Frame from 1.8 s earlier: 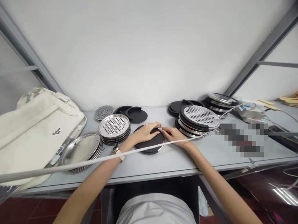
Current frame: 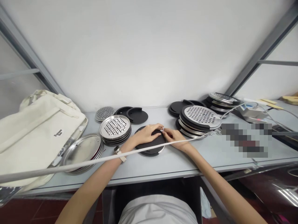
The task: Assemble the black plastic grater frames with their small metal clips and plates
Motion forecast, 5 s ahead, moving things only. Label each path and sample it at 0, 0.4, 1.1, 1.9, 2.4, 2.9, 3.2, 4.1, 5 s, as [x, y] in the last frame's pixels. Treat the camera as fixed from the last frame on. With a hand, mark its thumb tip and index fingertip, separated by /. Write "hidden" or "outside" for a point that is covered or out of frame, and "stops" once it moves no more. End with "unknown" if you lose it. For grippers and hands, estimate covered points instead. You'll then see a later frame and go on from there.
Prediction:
right hand: [163, 133]/[161, 135] [163, 131]/[163, 135] [163, 131]/[164, 136] [164, 131]/[164, 135] [164, 131]/[163, 135] [164, 131]/[165, 136] [164, 132]/[165, 136] [165, 131]/[167, 135] [167, 133]/[168, 135]

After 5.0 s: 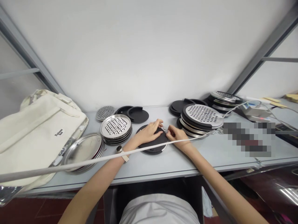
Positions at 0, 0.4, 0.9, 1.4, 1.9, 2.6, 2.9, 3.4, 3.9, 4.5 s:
small metal clip: [164, 129] [163, 128] [161, 129] [162, 129] [163, 129] [157, 128] [157, 127] [155, 125] stops
left hand: [162, 132]/[165, 124] [161, 132]/[163, 126] [162, 132]/[162, 127] [158, 129]/[161, 130] [158, 128]/[161, 129] [153, 126]/[156, 128] [152, 126]/[156, 128] stops
right hand: [168, 132]/[170, 134] [168, 131]/[167, 132] [165, 131]/[163, 132] [166, 131]/[165, 132] [159, 138]/[162, 125] [154, 140]/[158, 130] [155, 140]/[159, 123] [157, 139]/[156, 120] [154, 118]/[154, 119] [154, 119]/[154, 126]

